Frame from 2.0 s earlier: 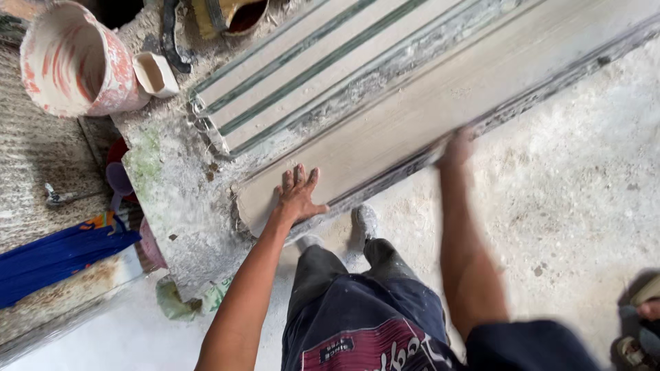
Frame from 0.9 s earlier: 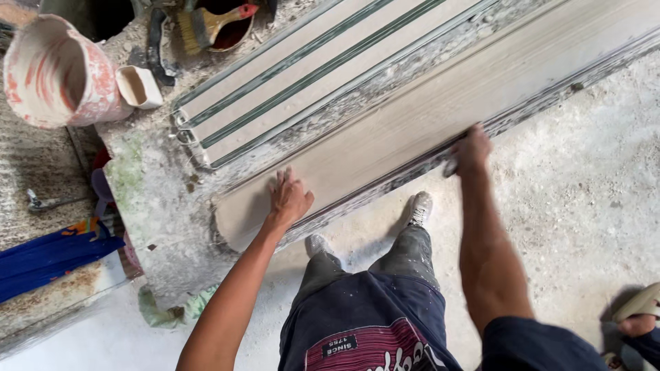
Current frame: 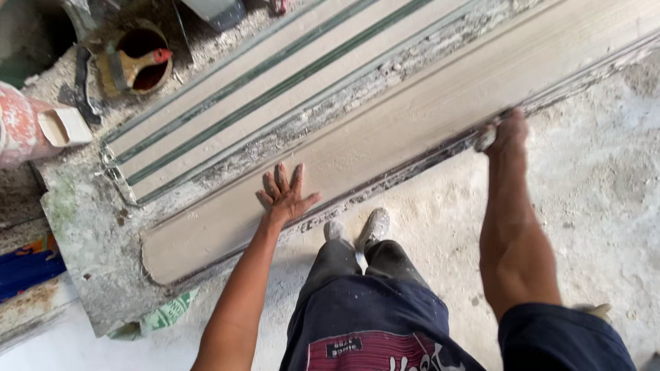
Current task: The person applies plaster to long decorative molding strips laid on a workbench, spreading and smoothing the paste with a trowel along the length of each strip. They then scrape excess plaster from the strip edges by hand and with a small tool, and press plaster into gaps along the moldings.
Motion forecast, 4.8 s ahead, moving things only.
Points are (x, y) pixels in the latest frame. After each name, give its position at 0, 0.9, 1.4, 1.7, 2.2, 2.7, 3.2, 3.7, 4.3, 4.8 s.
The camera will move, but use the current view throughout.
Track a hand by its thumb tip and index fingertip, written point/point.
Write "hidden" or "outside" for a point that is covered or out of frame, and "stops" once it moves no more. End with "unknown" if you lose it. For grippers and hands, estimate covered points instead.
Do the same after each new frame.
small plaster-caked scraper: (489, 134) (569, 103) (464, 153) (632, 69) (499, 133) (522, 124) (644, 68) (575, 107) (627, 77) outside
left hand: (324, 197)/(301, 163) (393, 156)/(364, 119) (414, 151)/(384, 119) (416, 150)/(387, 119) (416, 148)/(386, 116) (485, 90)/(453, 59) (525, 106)/(499, 58) (514, 109)/(484, 65) (522, 106)/(489, 68) (505, 107)/(471, 74)
right hand: (523, 91)/(493, 96) (606, 47)/(585, 61) (503, 116)/(486, 119) outside/(635, 35) (533, 100)/(510, 110) (573, 71)/(560, 77) outside (617, 57)/(596, 68) outside/(644, 36) outside

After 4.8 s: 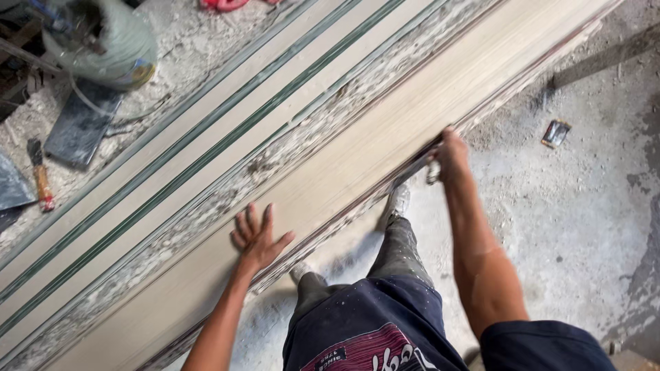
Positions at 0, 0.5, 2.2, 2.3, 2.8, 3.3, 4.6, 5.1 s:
small plaster-caked scraper: (435, 165) (415, 178) (483, 121) (534, 85) (480, 130) (511, 102) (557, 65) (586, 45)
left hand: (294, 237)/(269, 205) (391, 145)/(355, 118) (450, 112)/(423, 86) (451, 113)/(424, 87) (455, 123)/(419, 91) (452, 125)/(417, 92) (479, 109)/(448, 72) (478, 109)/(449, 73)
right hand: (449, 117)/(438, 129) (448, 126)/(440, 127) (508, 80)/(497, 90) (557, 38)/(537, 54) (497, 88)/(481, 106) (536, 49)/(518, 65) (593, 21)/(570, 37) (618, 7)/(598, 20)

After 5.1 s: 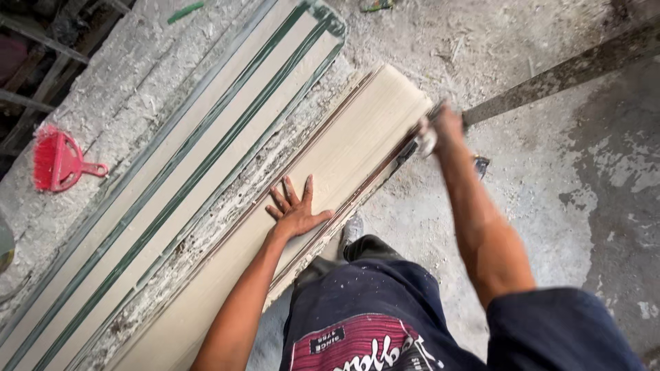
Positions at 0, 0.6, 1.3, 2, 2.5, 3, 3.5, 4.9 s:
small plaster-caked scraper: (429, 135) (465, 127) (374, 202) (398, 190) (437, 149) (448, 136) (403, 200) (418, 161)
right hand: (447, 101)/(435, 111) (487, 94)/(467, 96) (381, 183)/(375, 186) (404, 162)/(401, 165) (437, 121)/(428, 140) (450, 112)/(443, 125) (410, 178)/(404, 184) (414, 172)/(411, 164)

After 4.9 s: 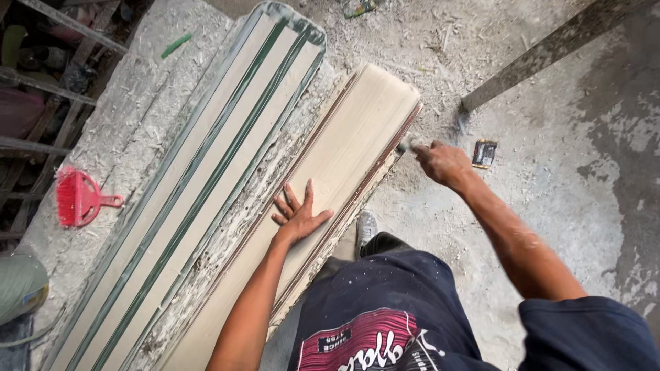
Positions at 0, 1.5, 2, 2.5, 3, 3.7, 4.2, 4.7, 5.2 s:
small plaster-caked scraper: (419, 148) (368, 215) (341, 245) (359, 223) (384, 187) (359, 226) (385, 193) (400, 191) (422, 171)
right hand: (416, 161)/(412, 153) (379, 180)/(370, 184) (353, 213)/(356, 209) (374, 186)/(369, 190) (390, 159)/(379, 169) (376, 195)/(367, 193) (384, 176)/(374, 180) (412, 168)/(404, 169) (423, 152)/(423, 146)

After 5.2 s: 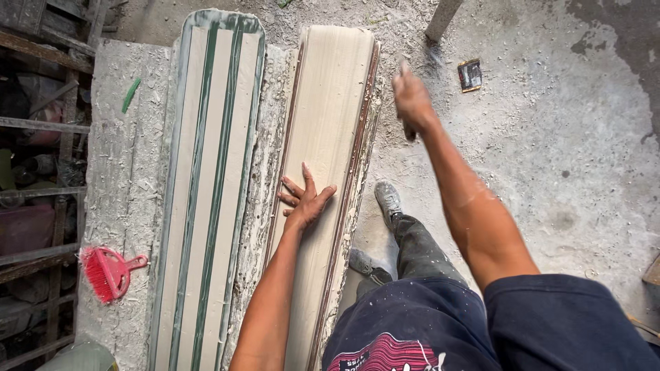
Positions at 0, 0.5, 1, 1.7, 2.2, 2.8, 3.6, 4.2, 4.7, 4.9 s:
small plaster-caked scraper: (404, 103) (360, 223) (367, 183) (365, 198) (361, 228) (353, 236) (390, 188) (378, 211) (391, 168) (371, 218)
left hand: (336, 187)/(300, 165) (326, 201)/(296, 182) (333, 248)/(296, 221) (336, 251)/(296, 219) (335, 251)/(296, 218) (335, 250)/(296, 217) (330, 254)/(293, 221) stops
right hand: (396, 83)/(395, 79) (357, 191)/(357, 187) (359, 152)/(359, 161) (359, 156)/(355, 169) (359, 199)/(349, 208) (354, 204)/(347, 210) (392, 166)/(381, 184) (376, 197)/(373, 197) (392, 150)/(383, 158) (369, 187)/(373, 178)

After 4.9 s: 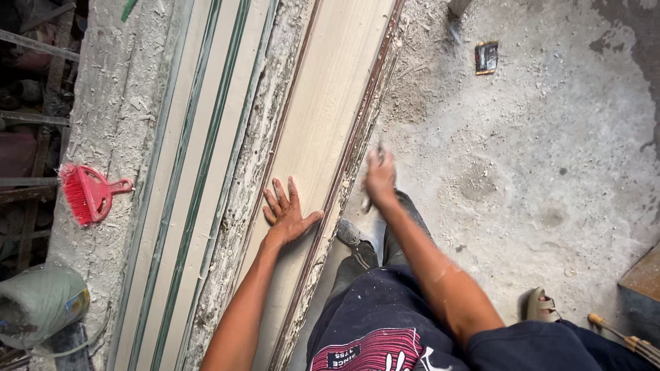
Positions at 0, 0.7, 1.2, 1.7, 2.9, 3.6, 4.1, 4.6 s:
small plaster-caked scraper: (373, 177) (382, 152) (354, 152) (354, 144) (344, 157) (319, 212) stops
left hand: (324, 216)/(288, 177) (326, 199)/(294, 172) (292, 234)/(260, 249) (291, 230)/(260, 243) (266, 279)/(244, 287) (266, 281)/(241, 290) stops
right hand: (376, 143)/(381, 137) (384, 158)/(369, 146) (363, 140)/(351, 144) (361, 151)/(350, 148) (344, 166)/(330, 167) (328, 206)/(313, 212) (326, 208)/(316, 218) (326, 202)/(317, 218)

